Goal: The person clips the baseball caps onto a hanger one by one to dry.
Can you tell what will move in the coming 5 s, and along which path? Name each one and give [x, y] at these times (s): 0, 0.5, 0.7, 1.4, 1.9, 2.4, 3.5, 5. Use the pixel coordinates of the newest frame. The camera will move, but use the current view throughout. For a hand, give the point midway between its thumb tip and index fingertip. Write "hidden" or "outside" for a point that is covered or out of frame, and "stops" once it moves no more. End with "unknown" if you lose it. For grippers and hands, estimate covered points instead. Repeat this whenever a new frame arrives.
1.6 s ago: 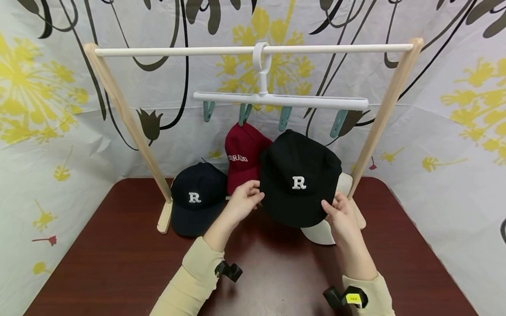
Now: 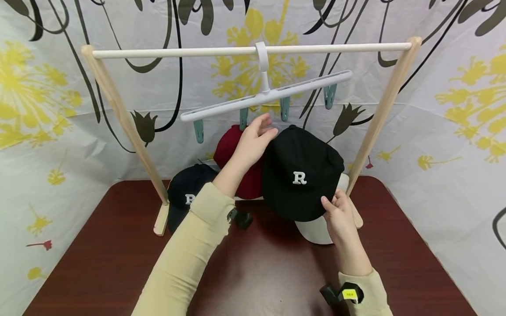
left hand: [277, 120] [280, 109] [281, 108] [283, 107] [284, 107] [289, 104] [297, 109] [290, 109]

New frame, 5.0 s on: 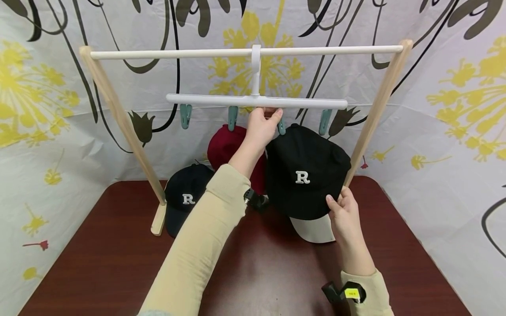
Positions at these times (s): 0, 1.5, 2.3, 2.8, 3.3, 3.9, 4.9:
black baseball cap with white R: [306, 172] [302, 171] [281, 163] stops
left hand: [286, 110] [286, 110] [283, 115] [276, 119] [272, 126] [278, 146] [296, 194]
right hand: [333, 189] [330, 190] [331, 191] [334, 191] [337, 191] [339, 191] [347, 201]

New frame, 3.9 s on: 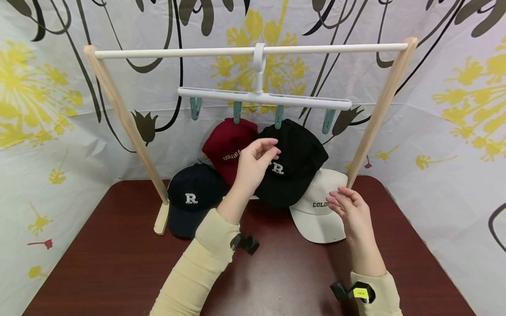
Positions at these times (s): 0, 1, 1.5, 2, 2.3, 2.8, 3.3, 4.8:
left hand: [282, 145] [299, 194] [303, 209] [302, 212] [301, 213] [297, 216] [298, 217] [301, 227]
right hand: [343, 191] [351, 201] [352, 203] [353, 205] [351, 207] [347, 211] [346, 212] [344, 215]

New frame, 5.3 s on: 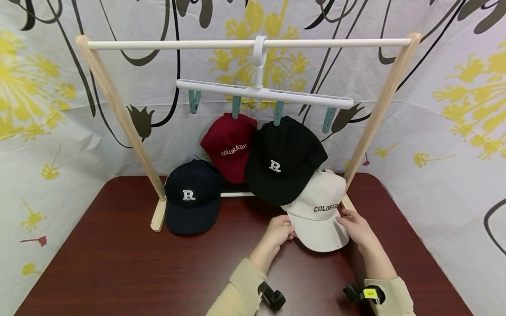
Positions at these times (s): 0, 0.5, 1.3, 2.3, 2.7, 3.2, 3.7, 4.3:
white Colorado baseball cap: [317, 211] [323, 211] [331, 214] [339, 210] [346, 209] [355, 210] [361, 211] [360, 207]
left hand: [300, 228] [303, 226] [307, 226] [313, 222] [317, 220] [325, 223] [331, 226] [331, 223]
right hand: [344, 214] [350, 215] [356, 219] [365, 216] [370, 214] [380, 214] [390, 215] [389, 210]

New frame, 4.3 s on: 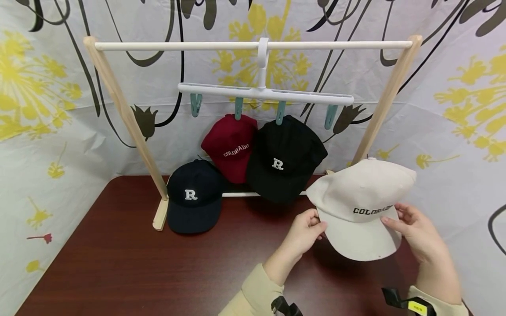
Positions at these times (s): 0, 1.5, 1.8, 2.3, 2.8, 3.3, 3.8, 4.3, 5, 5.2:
white Colorado baseball cap: [361, 208] [333, 190] [326, 188] [315, 187] [313, 186] stops
left hand: [332, 224] [309, 211] [303, 208] [296, 207] [294, 206] stops
right hand: [390, 212] [364, 189] [357, 187] [364, 171] [375, 149] [371, 134] [361, 125] [345, 119] [336, 113] [334, 112]

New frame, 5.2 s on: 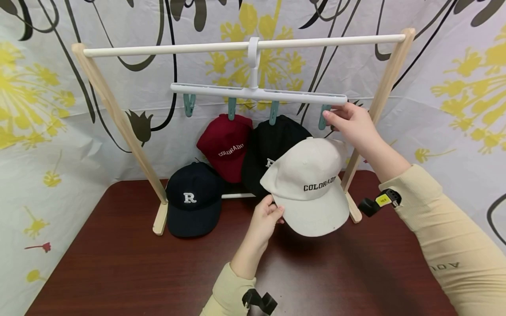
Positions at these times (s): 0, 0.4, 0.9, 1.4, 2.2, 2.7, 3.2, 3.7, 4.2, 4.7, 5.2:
white Colorado baseball cap: [308, 185] [307, 185] [307, 185] [304, 184] [302, 184] [302, 184] [300, 183] [296, 180] [298, 179] [301, 182] [302, 178]
left hand: [290, 204] [289, 204] [287, 202] [286, 201] [282, 199] [282, 199] [279, 197] [275, 196] [280, 197] [285, 202] [282, 201]
right hand: [329, 110] [330, 111] [331, 113] [333, 115] [334, 115] [335, 116] [334, 118] [333, 120] stops

